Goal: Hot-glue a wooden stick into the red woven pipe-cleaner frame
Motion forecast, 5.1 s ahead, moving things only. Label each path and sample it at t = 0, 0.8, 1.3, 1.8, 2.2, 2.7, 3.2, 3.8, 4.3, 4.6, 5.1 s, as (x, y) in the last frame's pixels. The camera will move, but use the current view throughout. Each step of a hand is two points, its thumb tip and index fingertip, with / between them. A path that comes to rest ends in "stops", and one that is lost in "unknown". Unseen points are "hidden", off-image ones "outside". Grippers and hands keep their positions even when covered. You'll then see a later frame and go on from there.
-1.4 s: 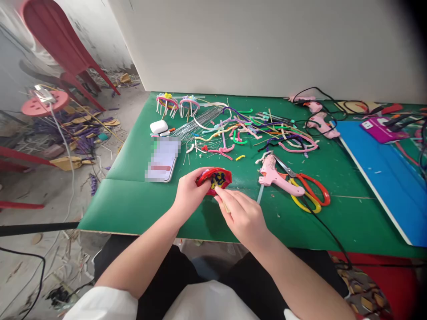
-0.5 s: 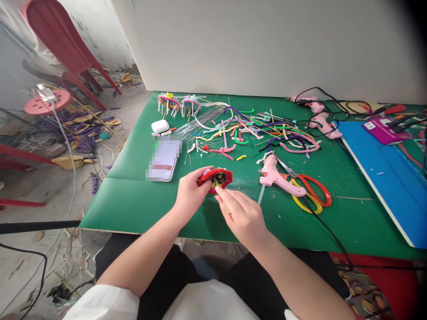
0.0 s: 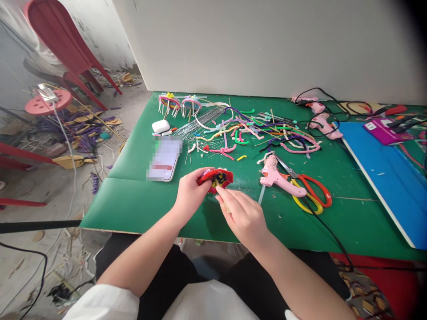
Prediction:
red woven pipe-cleaner frame: (217, 180) (216, 180) (215, 180) (216, 179) (216, 179) (216, 179) (216, 179) (211, 174) (207, 170) stops
wooden stick: (225, 203) (223, 201) (222, 200) (222, 201) (223, 201) (222, 200) (222, 201) (217, 196) (213, 188) (215, 193) (216, 195)
left hand: (207, 181)/(215, 170) (207, 182)/(215, 175) (207, 182)/(214, 176) (209, 180)/(210, 162) (210, 182)/(209, 168) (210, 182)/(208, 170) (209, 181)/(207, 168) (203, 179)/(202, 160) (197, 177)/(199, 158) (198, 175)/(196, 157) (199, 177)/(200, 157)
right hand: (220, 199)/(217, 188) (220, 200)/(214, 189) (219, 199)/(213, 189) (218, 198)/(215, 188) (220, 198)/(215, 189) (220, 197)/(214, 189) (218, 197)/(214, 188) (209, 210)/(209, 187) (213, 198)/(213, 181) (220, 191)/(214, 181) (215, 194)/(208, 190)

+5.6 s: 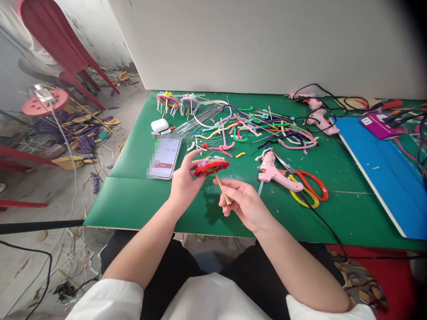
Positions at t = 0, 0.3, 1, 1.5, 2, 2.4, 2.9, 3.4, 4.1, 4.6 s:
red woven pipe-cleaner frame: (211, 166) (209, 166) (217, 169) (232, 164) (233, 166) (215, 179) (213, 183) stops
wooden stick: (222, 188) (219, 188) (220, 196) (230, 189) (229, 185) (228, 182) (231, 185) (227, 184) (231, 183) (230, 182)
left hand: (203, 173)/(200, 152) (201, 172)/(198, 152) (202, 174)/(208, 160) (205, 174)/(202, 148) (203, 172)/(201, 150) (201, 161)/(217, 158) (204, 167)/(223, 163) (194, 166)/(222, 162) (196, 165)/(224, 161) (198, 166)/(222, 161)
right hand: (221, 186)/(212, 182) (220, 188)/(211, 182) (216, 189)/(213, 189) (228, 179)/(227, 181) (235, 178)/(233, 180) (231, 185)/(227, 184) (224, 183)/(224, 182) (224, 185)/(223, 191) (227, 184)/(225, 185) (229, 182)/(224, 182)

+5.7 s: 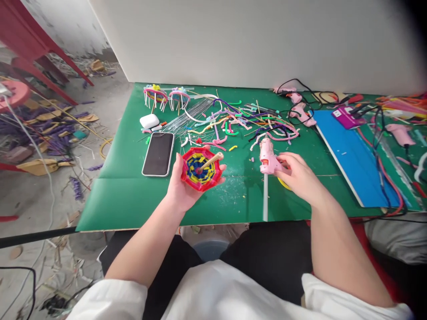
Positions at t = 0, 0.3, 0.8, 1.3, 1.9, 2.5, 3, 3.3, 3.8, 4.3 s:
red woven pipe-cleaner frame: (201, 169) (200, 167) (203, 173) (207, 176) (202, 152) (202, 169) (200, 169) (200, 169) (202, 171) (207, 182)
wooden stick: (210, 163) (207, 159) (203, 178) (209, 197) (210, 148) (217, 174) (220, 174) (223, 174) (227, 180) (229, 210)
pink hot glue gun: (268, 158) (283, 163) (273, 171) (268, 171) (294, 172) (267, 184) (259, 183) (259, 182) (263, 182) (272, 185)
left hand: (178, 151)/(210, 147) (179, 150)/(208, 146) (173, 152)/(211, 145) (173, 159)/(215, 148) (187, 135)/(206, 132) (175, 149)/(210, 140) (174, 149)/(208, 139) (173, 150)/(208, 139) (176, 154)/(213, 142) (189, 181)/(226, 156)
right hand: (271, 170)/(272, 160) (285, 169)/(272, 167) (283, 173)/(261, 182) (274, 171)/(255, 181) (310, 175)/(274, 184) (284, 196)/(249, 193) (273, 197)/(244, 196) (272, 197)/(245, 196) (275, 195)/(248, 198) (293, 199)/(260, 202)

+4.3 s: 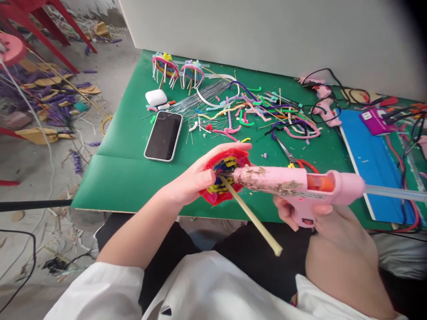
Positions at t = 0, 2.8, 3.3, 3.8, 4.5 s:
red woven pipe-cleaner frame: (223, 176) (216, 163) (218, 166) stops
wooden stick: (250, 214) (259, 176) (260, 193) (260, 181) (265, 172)
pink hot glue gun: (302, 188) hidden hidden (279, 230) (281, 234)
left hand: (206, 172)/(248, 147) (197, 141)/(231, 127) (192, 144)/(239, 130) (198, 141)/(238, 133) (194, 137)/(239, 134)

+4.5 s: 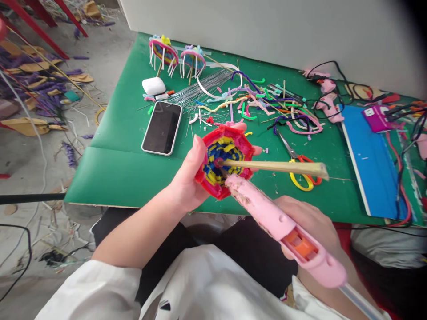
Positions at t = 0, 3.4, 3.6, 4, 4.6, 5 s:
red woven pipe-cleaner frame: (224, 162) (216, 153) (218, 153) (226, 162) (228, 163) (234, 167)
wooden stick: (274, 166) (241, 157) (248, 157) (264, 173) (265, 184) (268, 188)
pink hot glue gun: (287, 231) (297, 156) (265, 163) (270, 155) stops
left hand: (198, 128)/(245, 126) (187, 111)/(234, 115) (195, 115)/(235, 117) (211, 133)/(239, 129) (213, 135)/(243, 135) (227, 144)/(251, 139)
right hand: (267, 236)/(262, 220) (286, 173)/(291, 163) (264, 171)/(274, 161) (254, 195)/(268, 163) (249, 184)/(248, 175) (250, 186)/(248, 180)

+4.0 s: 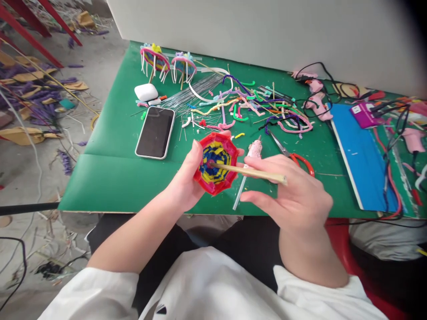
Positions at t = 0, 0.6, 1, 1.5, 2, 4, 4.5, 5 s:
red woven pipe-cleaner frame: (216, 164) (217, 165) (222, 168) (212, 161) (210, 161) (222, 182) (223, 182) (213, 165)
wooden stick: (251, 172) (251, 183) (254, 187) (239, 172) (234, 175) (244, 217) (244, 217) (243, 191)
pink hot glue gun: (254, 156) (254, 156) (254, 156) (254, 156) (262, 159) hidden (290, 201) (319, 174)
left hand: (198, 137)/(227, 131) (200, 139)/(232, 137) (212, 147)/(238, 140) (189, 131)/(231, 134) (177, 127)/(227, 131) (227, 169)/(246, 160) (224, 166)/(244, 159) (199, 136)/(233, 139)
right hand: (242, 194)/(251, 163) (237, 184)/(234, 176) (238, 186)/(234, 180) (258, 179)/(263, 158) (265, 170)/(268, 159) unknown

